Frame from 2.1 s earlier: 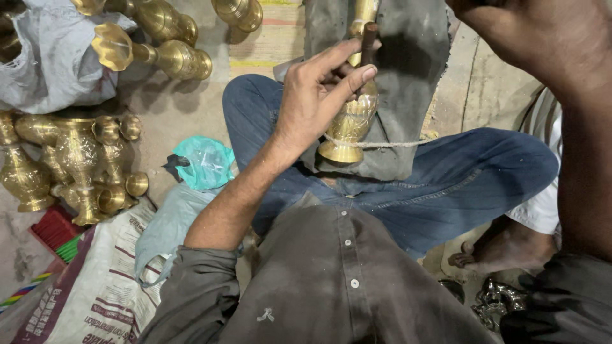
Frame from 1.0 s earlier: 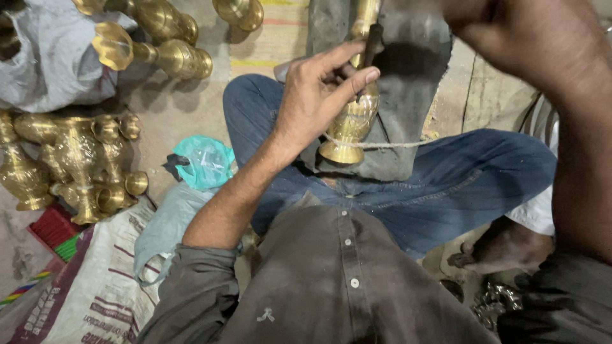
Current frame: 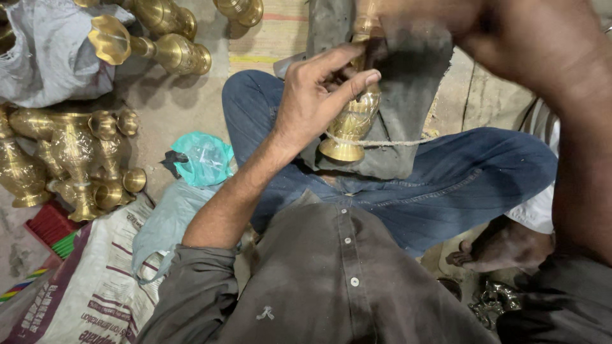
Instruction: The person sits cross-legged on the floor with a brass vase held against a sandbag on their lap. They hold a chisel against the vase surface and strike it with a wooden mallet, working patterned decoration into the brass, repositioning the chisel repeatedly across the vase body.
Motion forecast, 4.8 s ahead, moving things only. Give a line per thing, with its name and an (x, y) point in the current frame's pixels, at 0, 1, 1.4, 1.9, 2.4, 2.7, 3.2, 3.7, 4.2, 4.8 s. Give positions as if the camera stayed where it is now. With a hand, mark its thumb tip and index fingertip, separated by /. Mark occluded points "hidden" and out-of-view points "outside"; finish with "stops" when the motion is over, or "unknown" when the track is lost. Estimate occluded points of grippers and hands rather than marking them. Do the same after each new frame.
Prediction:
dark metal chisel: (368, 54) (368, 53) (368, 55) (371, 55) (375, 62) (307, 31) (331, 111) (309, 93) (361, 58) (384, 55)
wooden mallet stick: (421, 13) (429, 8) (427, 12) (428, 7) (432, 22) (456, 48) (389, 93) (393, 99) (424, 80) (438, 30)
engraved brass vase: (357, 99) (357, 99) (357, 99) (357, 99) (357, 99) (357, 99) (353, 87) (354, 88) (354, 103) (354, 103)
left hand: (372, 81)/(363, 50) (368, 79)/(363, 49) (368, 80)/(362, 51) (369, 81)/(367, 53) (370, 91)/(376, 60) (323, 52)/(323, 21) (336, 115)/(334, 99) (318, 99)/(315, 85) (366, 84)/(365, 50) (380, 86)/(383, 54)
right hand: (458, 38)/(468, 27) (461, 36)/(468, 32) (459, 33)/(470, 20) (465, 31)/(479, 5) (466, 45)/(483, 20) (431, 81)/(457, 72) (354, 124)/(398, 94) (359, 125)/(383, 100) (399, 106)/(423, 88) (454, 68)/(475, 26)

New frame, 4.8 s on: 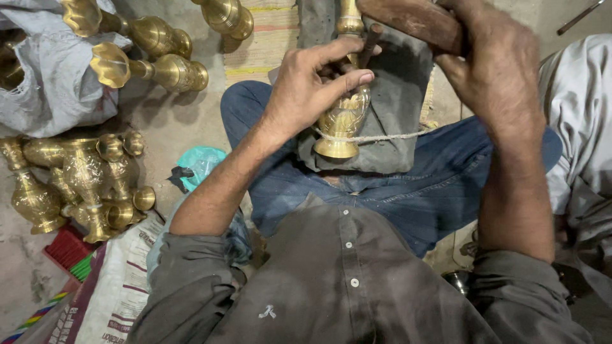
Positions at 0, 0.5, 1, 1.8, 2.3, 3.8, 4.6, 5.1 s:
wooden mallet stick: (419, 21) (423, 29) (461, 17) (435, 15) (457, 13) (466, 5) (436, 1) (468, 4)
left hand: (368, 80)/(368, 49) (368, 86)/(363, 62) (366, 79)/(360, 49) (365, 80)/(360, 47) (364, 77)/(361, 43) (361, 76)/(359, 45) stops
right hand: (439, 55)/(454, 12) (453, 53)/(467, 27) (458, 41)/(471, 15) (446, 47)/(462, 18) (442, 38)/(463, 17) (438, 32)/(465, 26) (442, 28)/(471, 32) (441, 28)/(461, 29)

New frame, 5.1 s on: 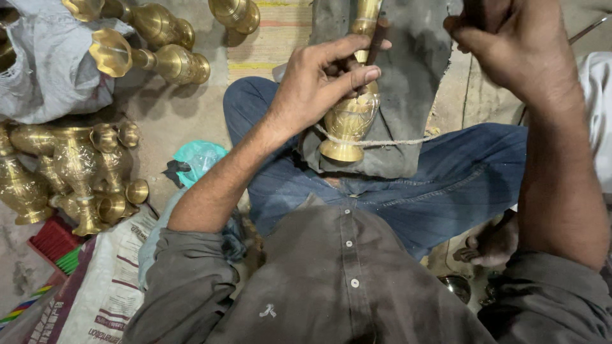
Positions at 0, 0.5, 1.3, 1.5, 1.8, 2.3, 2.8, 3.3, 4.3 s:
dark metal chisel: (374, 48) (375, 49) (374, 50) (374, 52) (374, 48) (375, 54) (375, 48) (374, 53) (345, 47)
wooden mallet stick: (486, 13) (431, 21) (485, 10) (479, 12) (487, 9) (433, 22) (473, 12) (474, 15) hidden
left hand: (373, 76)/(379, 45) (375, 78)/(380, 50) (374, 81)/(378, 53) (373, 81)/(378, 51) (371, 77)/(378, 49) (372, 83)/(372, 52) (372, 76)/(379, 46) (370, 79)/(377, 50) (357, 69)/(356, 41)
right hand: (456, 36)/(477, 38) (450, 45)/(471, 32) (463, 37)/(472, 24) (457, 38)/(469, 29) (462, 45)/(466, 11) (453, 44)/(462, 17) (461, 34)/(480, 22) (451, 45)/(479, 37) (443, 5)/(464, 8)

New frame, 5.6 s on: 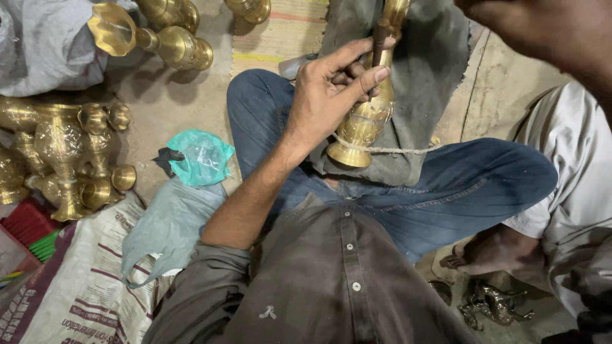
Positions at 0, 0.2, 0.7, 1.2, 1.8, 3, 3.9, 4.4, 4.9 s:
right hand: (467, 11)/(485, 14) (467, 13)/(479, 14) (465, 21)/(468, 13) (466, 22)/(476, 20) (463, 24)/(468, 16) (481, 20)/(487, 12) (481, 28)/(483, 18) (473, 33)/(479, 22) (475, 41)/(486, 33)

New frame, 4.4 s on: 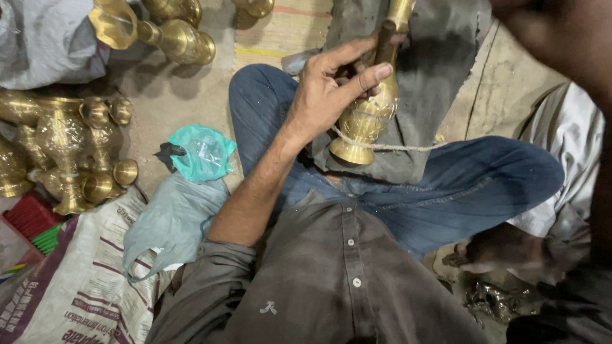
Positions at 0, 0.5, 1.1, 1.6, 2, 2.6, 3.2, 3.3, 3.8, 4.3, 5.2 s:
dark metal chisel: (382, 50) (380, 52) (305, 44) (346, 65) (381, 83) (371, 78) (373, 73) (374, 74) (375, 73) (378, 76) (383, 83)
wooden mallet stick: hidden hidden (491, 49) (415, 103) (455, 74) (423, 36) (409, 33) (412, 33) (427, 37) (441, 42) (441, 55)
engraved brass vase: (373, 100) (373, 100) (373, 100) (375, 98) (400, 117) stops
left hand: (385, 74)/(386, 36) (385, 78)/(390, 38) (324, 62)/(319, 32) (342, 106)/(338, 85) (379, 99)/(379, 76) (382, 93)/(370, 76) (385, 93)/(374, 65) (385, 92)/(375, 65) (381, 92)/(374, 60) (379, 98)/(376, 66) (386, 101)/(386, 69)
right hand: (481, 29)/(486, 17) (482, 36)/(493, 28) (452, 81)/(502, 33) (381, 122)/(394, 105) (422, 96)/(449, 85) (484, 51)/(507, 31) (485, 57)/(500, 49) (485, 60)/(499, 52) (490, 57)/(501, 57) (489, 61)/(498, 62) (499, 78)/(510, 85)

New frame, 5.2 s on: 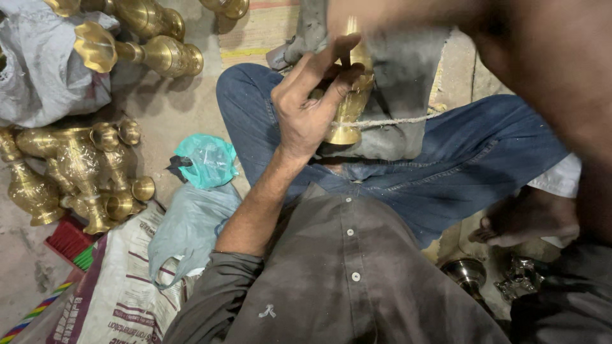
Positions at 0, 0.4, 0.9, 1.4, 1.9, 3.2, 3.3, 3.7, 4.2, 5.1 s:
dark metal chisel: (344, 55) (345, 56) (347, 57) (348, 69) (348, 69) (353, 61) (350, 64) (336, 74) (337, 72) (344, 66)
wooden mallet stick: (402, 13) (402, 19) (402, 25) (402, 31) (403, 30) (409, 19) (405, 36) (407, 28) (404, 18) (399, 40)
left hand: (353, 75)/(343, 40) (353, 78)/(339, 46) (352, 78)/(342, 46) (354, 80)/(352, 56) (356, 81)/(354, 61) (354, 82)/(352, 50) (355, 82)/(357, 62) (344, 84)/(332, 60) (348, 84)/(334, 59) (352, 77)/(347, 59)
right hand: (470, 26)/(484, 31) (469, 26)/(474, 15) (462, 30)/(475, 32) (461, 33)/(472, 30) (464, 28)/(470, 18) (461, 37)/(470, 32) (465, 32)/(455, 19) (477, 18)/(482, 16) (464, 31)/(478, 18) (475, 49)/(484, 37)

